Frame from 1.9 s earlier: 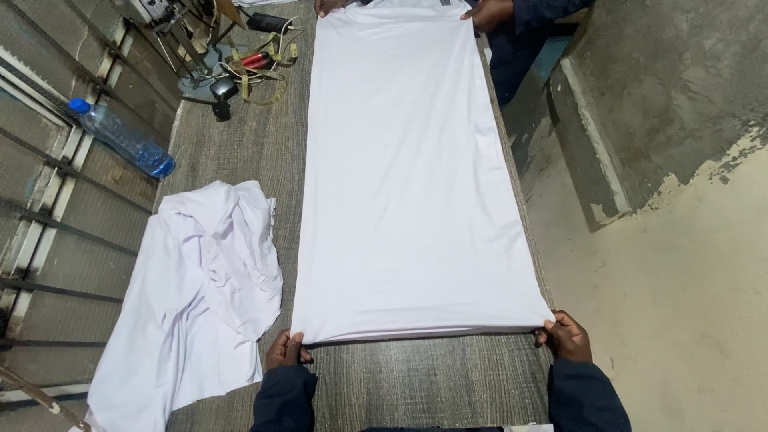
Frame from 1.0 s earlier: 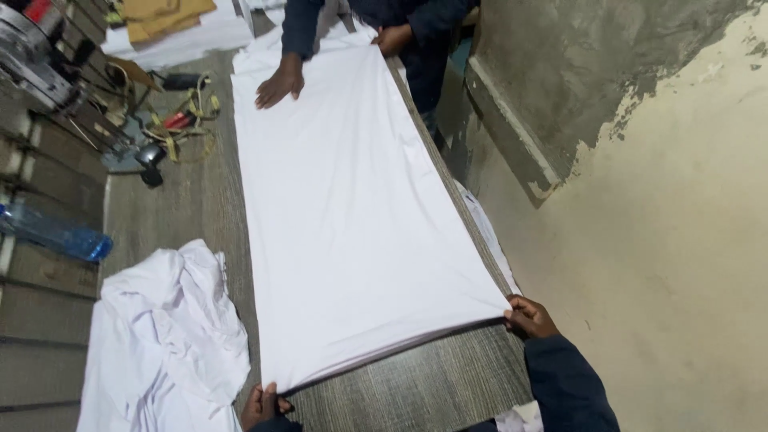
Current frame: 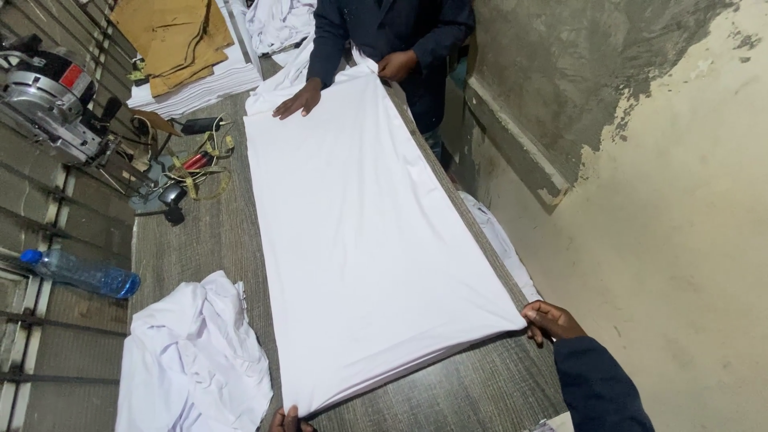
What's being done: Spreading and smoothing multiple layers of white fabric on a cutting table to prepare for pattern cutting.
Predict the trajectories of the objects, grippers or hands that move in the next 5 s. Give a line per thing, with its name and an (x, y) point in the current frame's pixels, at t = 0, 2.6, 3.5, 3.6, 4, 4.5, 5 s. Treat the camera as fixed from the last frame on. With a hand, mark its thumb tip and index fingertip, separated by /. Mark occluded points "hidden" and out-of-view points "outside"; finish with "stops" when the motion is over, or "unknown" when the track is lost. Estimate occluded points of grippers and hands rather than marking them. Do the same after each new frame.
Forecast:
long smooth white fabric sheet: (360, 222) (372, 225) (351, 220) (349, 220) (358, 207) (358, 203) (358, 212)
right hand: (534, 312)/(526, 316) (498, 287)/(503, 290) (548, 295)/(541, 308) (538, 302)/(525, 312) (353, 430)/(334, 404) (352, 429)/(347, 431) (472, 343)/(466, 342)

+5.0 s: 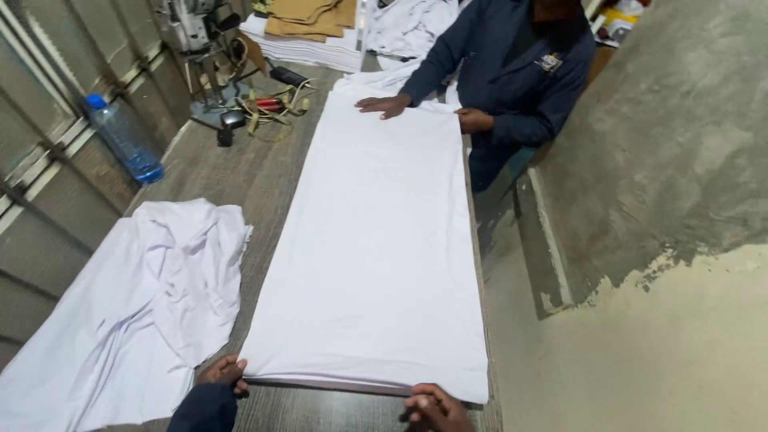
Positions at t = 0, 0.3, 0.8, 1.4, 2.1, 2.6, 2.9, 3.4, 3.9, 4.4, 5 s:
long smooth white fabric sheet: (382, 222) (378, 219) (381, 221) (384, 214) (384, 223) (386, 219) (386, 221) (383, 232) (385, 221) (380, 213) (336, 245)
left hand: (243, 363)/(239, 360) (241, 364)/(240, 360) (241, 369)/(239, 366) (241, 366)/(237, 363) (245, 368)/(241, 368) (239, 369)/(233, 370) (243, 372)/(240, 372) (244, 372)/(241, 373) (251, 373)/(247, 371) (242, 368)/(236, 354) (242, 426)/(225, 395)
right hand: (438, 390)/(431, 387) (502, 395)/(503, 393) (491, 392)/(492, 394) (496, 392)/(496, 393) (488, 386)/(487, 391) (495, 386)/(493, 391) (486, 390)/(487, 395) (484, 389)/(488, 396) (485, 388)/(485, 395) (444, 345)/(450, 318) outside

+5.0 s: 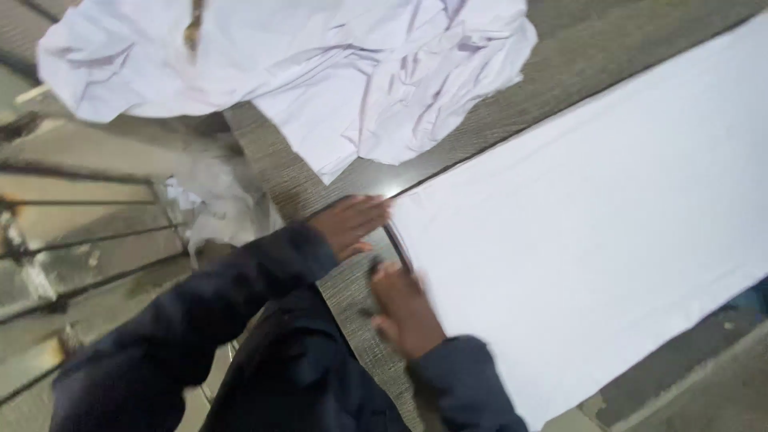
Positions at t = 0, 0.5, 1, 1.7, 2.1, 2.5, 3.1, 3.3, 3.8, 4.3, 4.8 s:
long smooth white fabric sheet: (600, 234) (623, 260) (616, 235) (626, 238) (633, 239) (619, 236) (615, 242) (611, 242) (597, 255) (585, 252) (620, 257)
left hand: (354, 250)/(366, 216) (391, 226)/(387, 222) (415, 221)/(412, 216) (400, 231)/(392, 217) (404, 228)/(400, 210) (402, 226)/(395, 217) (401, 229)/(393, 220) (397, 227)/(392, 216) (396, 236)/(391, 235) (389, 226)/(384, 214) (399, 217)/(413, 208)
right hand: (345, 360)/(341, 307) (527, 415)/(510, 406) outside outside outside outside outside outside outside outside outside

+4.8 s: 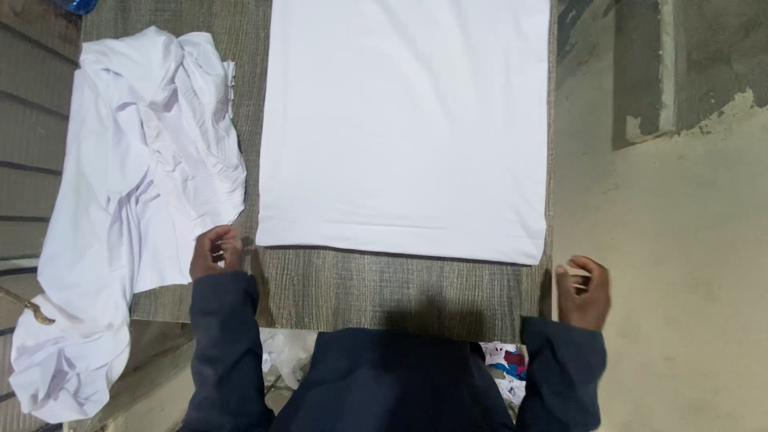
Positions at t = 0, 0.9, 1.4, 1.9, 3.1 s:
left hand: (230, 240)/(223, 226) (386, 305)/(394, 291) (257, 300)/(256, 288) (230, 305)/(227, 295) (561, 277)/(568, 272)
right hand: (574, 273)/(593, 267) (295, 226)/(291, 182) (248, 298)/(238, 267) (229, 282)/(224, 250) (553, 318)/(560, 312)

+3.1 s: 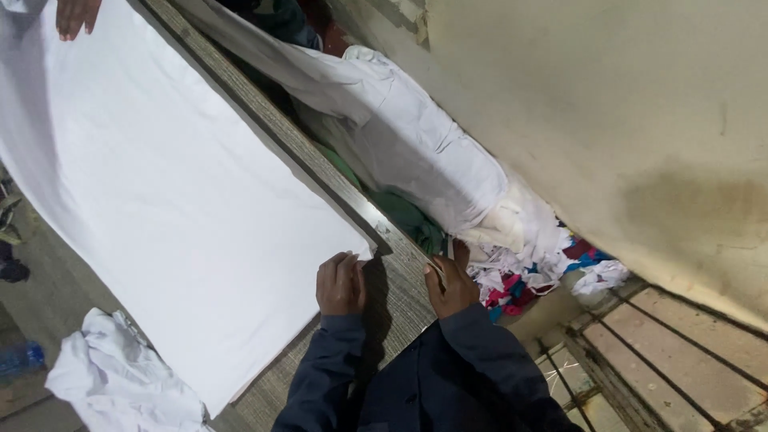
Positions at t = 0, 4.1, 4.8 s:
left hand: (360, 263)/(358, 256) (230, 429)/(214, 419) (348, 289)/(333, 262)
right hand: (428, 270)/(436, 255) (460, 237)/(473, 242) (423, 274)/(425, 272)

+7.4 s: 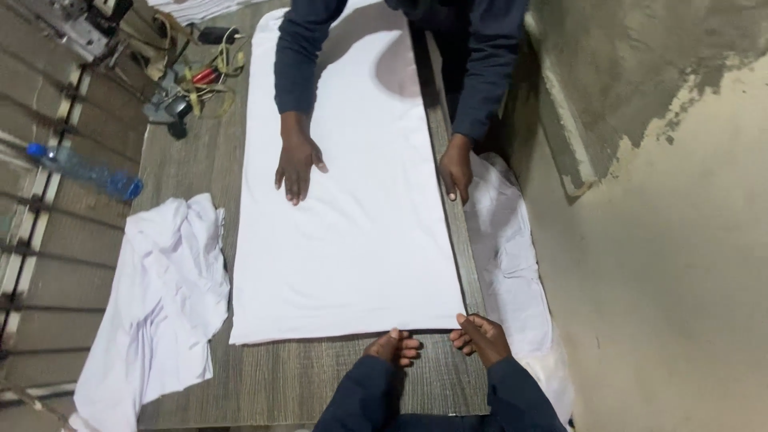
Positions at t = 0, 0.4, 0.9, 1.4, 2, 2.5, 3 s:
long smooth white fabric sheet: (342, 174) (345, 184) (337, 178) (331, 179) (325, 184) (341, 180) (333, 184)
left hand: (388, 330)/(403, 337) (358, 322)/(371, 332) (319, 329)/(328, 334) (326, 327)/(336, 334) (273, 329)/(288, 334) (237, 329)/(253, 345) (227, 338)/(238, 346)
right hand: (459, 320)/(457, 336) (455, 318)/(456, 332) (457, 321)/(455, 335) (453, 321)/(450, 332) (476, 315)/(472, 325) (468, 320)/(463, 330) (464, 321)/(459, 331)

